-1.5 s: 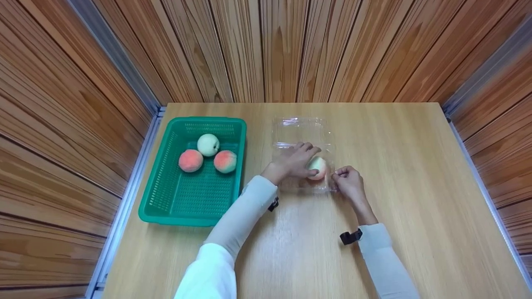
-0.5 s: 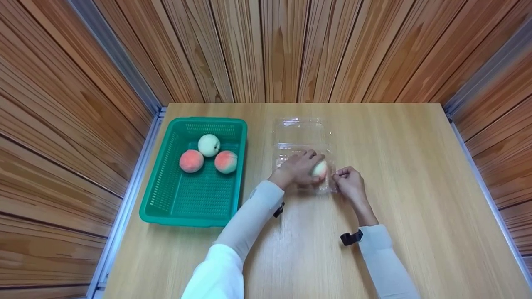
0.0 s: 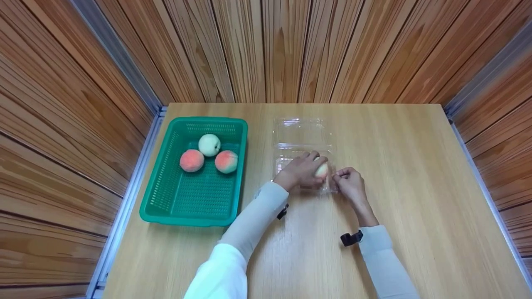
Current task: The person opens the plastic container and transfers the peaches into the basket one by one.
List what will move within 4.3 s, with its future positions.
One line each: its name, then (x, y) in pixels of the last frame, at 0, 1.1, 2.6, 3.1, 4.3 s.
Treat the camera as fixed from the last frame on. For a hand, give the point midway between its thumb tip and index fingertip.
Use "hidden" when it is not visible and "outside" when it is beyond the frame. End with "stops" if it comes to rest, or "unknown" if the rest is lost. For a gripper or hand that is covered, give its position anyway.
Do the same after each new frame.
pink and pale yellow peach: (318, 171) (312, 171) (313, 169) (310, 164) (302, 153)
left hand: (330, 171) (322, 171) (324, 171) (321, 166) (314, 156)

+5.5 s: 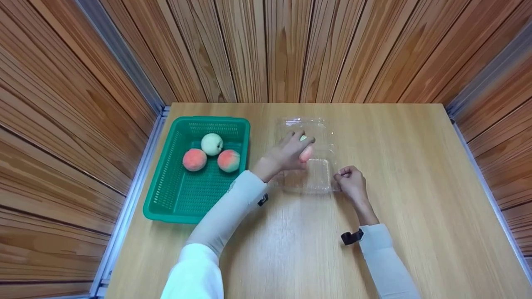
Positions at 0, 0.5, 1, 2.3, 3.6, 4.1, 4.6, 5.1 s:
pink and pale yellow peach: (302, 149) (299, 150) (295, 149) (283, 145) (273, 146) (269, 146) (264, 146) (259, 147)
left hand: (315, 153) (312, 154) (308, 152) (297, 149) (288, 150) (283, 151) (278, 148) (273, 149)

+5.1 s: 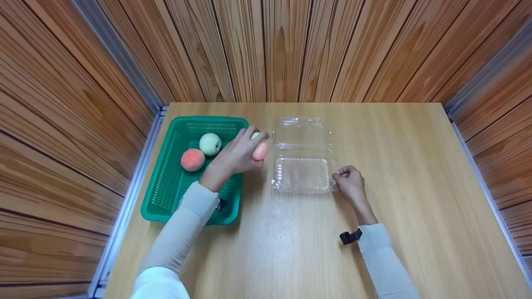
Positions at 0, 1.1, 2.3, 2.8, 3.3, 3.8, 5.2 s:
pink and pale yellow peach: (257, 147) (245, 147) (234, 150) (228, 151) (223, 154) (218, 156) (208, 164)
left hand: (271, 149) (258, 149) (246, 152) (241, 154) (237, 156) (231, 159) (220, 167)

